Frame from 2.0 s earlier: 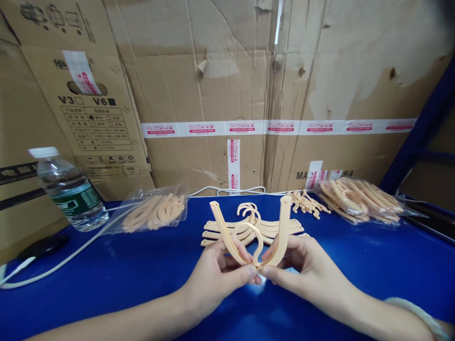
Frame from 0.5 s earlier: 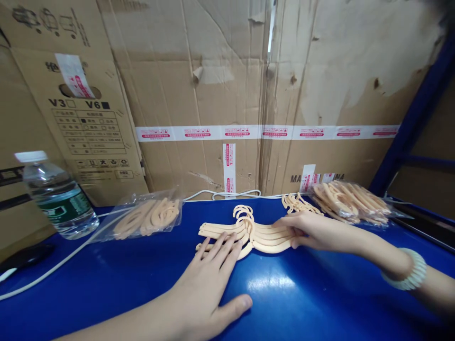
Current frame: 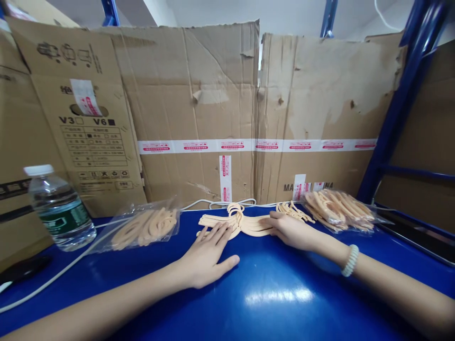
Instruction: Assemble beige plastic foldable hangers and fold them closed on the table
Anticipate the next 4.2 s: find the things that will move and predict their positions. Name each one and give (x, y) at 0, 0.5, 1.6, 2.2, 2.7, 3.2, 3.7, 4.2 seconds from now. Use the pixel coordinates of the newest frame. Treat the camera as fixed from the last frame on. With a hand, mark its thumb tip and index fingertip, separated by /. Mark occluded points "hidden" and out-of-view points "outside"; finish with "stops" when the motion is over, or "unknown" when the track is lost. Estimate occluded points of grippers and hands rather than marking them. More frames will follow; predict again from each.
left hand: (239, 256)/(234, 226) (219, 281)/(239, 285) (219, 279)/(227, 298) (210, 276)/(220, 295) (210, 268)/(219, 294) (215, 250)/(226, 258) (214, 243)/(223, 245) (215, 246)/(216, 257)
right hand: (274, 230)/(262, 229) (264, 285)/(245, 287) (263, 283)/(248, 294) (264, 284)/(248, 294) (265, 283)/(250, 293) (286, 220)/(279, 220) (291, 220)/(280, 217) (288, 222)/(278, 221)

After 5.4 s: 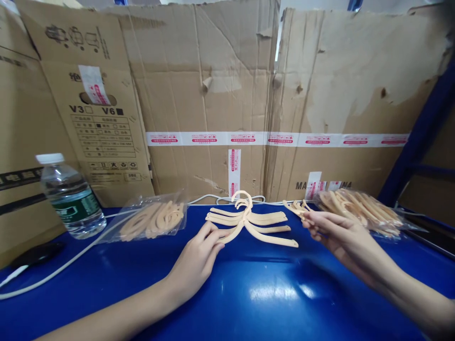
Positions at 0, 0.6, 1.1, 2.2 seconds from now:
beige foldable hanger: (245, 220) (242, 228) stops
small beige hanger end hook: (299, 212) (310, 216) (307, 224) (306, 218)
right hand: (311, 215)/(305, 215) (299, 228)/(300, 230) (293, 236)/(302, 237) (297, 232)/(303, 238)

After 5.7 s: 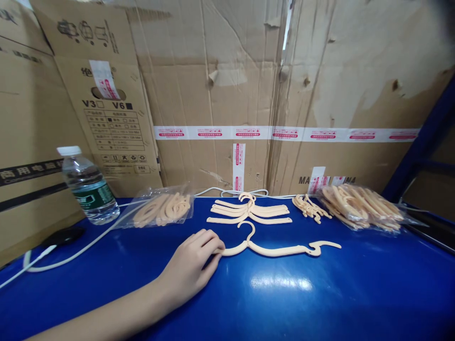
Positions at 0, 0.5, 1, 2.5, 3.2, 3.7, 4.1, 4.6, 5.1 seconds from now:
small beige hanger end hook: hidden hidden hidden hidden hidden (308, 196) (291, 204) (316, 202) (312, 212)
left hand: (218, 249)/(225, 254) (217, 247)/(225, 246) (222, 233)/(226, 223) (219, 225)/(227, 226) (219, 225)/(220, 226) stops

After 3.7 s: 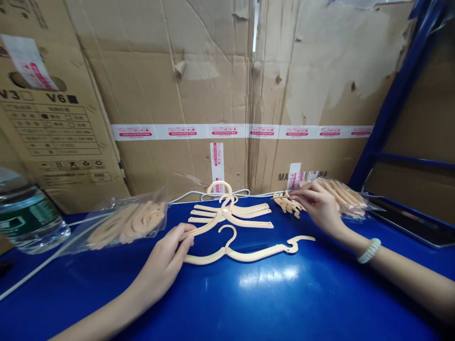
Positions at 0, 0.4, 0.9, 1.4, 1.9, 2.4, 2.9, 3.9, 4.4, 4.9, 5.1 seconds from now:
beige foldable hanger: (223, 213) (224, 212) (224, 213) (225, 219) (225, 221) (226, 222) (227, 212) (226, 250) (225, 251) (233, 244) (230, 241)
small beige hanger end hook: (286, 194) (265, 206) (289, 201) (285, 212) (283, 215) (279, 215) (283, 211) (287, 246) (287, 236) stops
left hand: (195, 235)/(198, 237) (191, 235)/(196, 238) (192, 234)/(196, 237) (193, 236)/(197, 238) (193, 236)/(197, 236) (192, 237)/(198, 238) (196, 241)/(202, 238) (186, 262)/(183, 271) (183, 270)/(192, 261) (194, 260)/(201, 257) (193, 256)/(201, 251)
right hand: (293, 194)/(291, 197) (287, 205)/(286, 206) (280, 214)/(282, 214) (278, 221)/(280, 222) (274, 222)/(278, 229) (275, 225)/(281, 231) (274, 219)/(281, 225) (298, 248)/(297, 247) (289, 250)/(284, 241) (280, 250)/(280, 246) (277, 243)/(275, 240)

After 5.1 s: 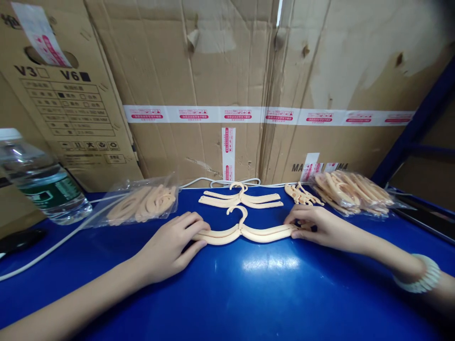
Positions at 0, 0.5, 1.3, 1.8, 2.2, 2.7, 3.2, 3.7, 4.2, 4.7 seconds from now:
beige foldable hanger: (240, 201) (240, 201) (240, 201) (240, 201) (240, 201) (242, 201) (244, 193) (250, 186) (232, 206) (230, 205)
left hand: (203, 238)/(211, 235) (203, 238)/(212, 232) (202, 235)/(210, 231) (201, 236)/(211, 235) (199, 241)/(207, 251) (201, 242)/(205, 256) (196, 238)/(198, 255) (200, 232)/(207, 217) (203, 228)/(212, 228) (205, 229)/(213, 229)
right hand: (289, 233)/(286, 231) (292, 220)/(285, 214) (320, 181)/(312, 197) (293, 210)/(285, 207) (291, 210)/(284, 210) (276, 213)/(273, 212) (281, 208)/(283, 211) (288, 214)/(294, 217) (283, 224)/(285, 229) (300, 205)/(291, 194)

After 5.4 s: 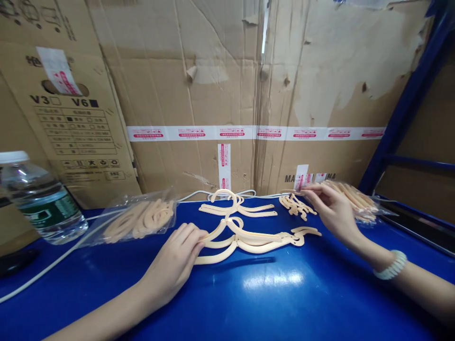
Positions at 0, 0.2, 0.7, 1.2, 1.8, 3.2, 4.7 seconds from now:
beige foldable hanger: (227, 218) (227, 218) (226, 220) (227, 227) (230, 234) (234, 239) (237, 232)
small beige hanger end hook: (296, 192) (294, 202) (302, 201) (294, 217) (292, 216) (301, 231) hidden
left hand: (202, 241)/(210, 242) (201, 240)/(209, 242) (201, 239)/(209, 242) (202, 242)/(211, 244) (202, 244)/(212, 245) (201, 261)/(202, 270) (202, 253)/(208, 256)
right hand: (307, 191)/(301, 192) (304, 196)/(299, 199) (285, 219)/(285, 217) (281, 230)/(287, 234) (280, 235)/(289, 237) (304, 238)/(301, 236) (286, 246)/(290, 244)

